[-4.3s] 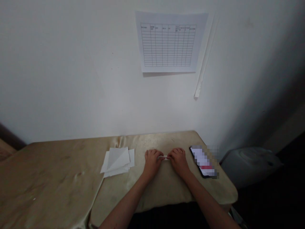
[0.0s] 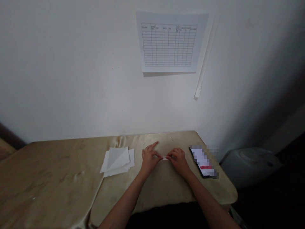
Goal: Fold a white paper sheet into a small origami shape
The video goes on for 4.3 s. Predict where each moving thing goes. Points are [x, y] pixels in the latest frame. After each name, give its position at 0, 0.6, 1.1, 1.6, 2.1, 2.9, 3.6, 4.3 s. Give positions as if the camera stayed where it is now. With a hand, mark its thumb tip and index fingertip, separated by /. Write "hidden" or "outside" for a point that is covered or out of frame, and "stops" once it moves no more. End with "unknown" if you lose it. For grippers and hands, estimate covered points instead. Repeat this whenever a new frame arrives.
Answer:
left hand: [161, 158]/[161, 158] [163, 159]/[163, 155] [162, 158]/[162, 158] [160, 157]/[161, 157] [160, 157]/[160, 157] [158, 157]/[159, 157] [161, 157]/[161, 152] [160, 155]/[160, 154]

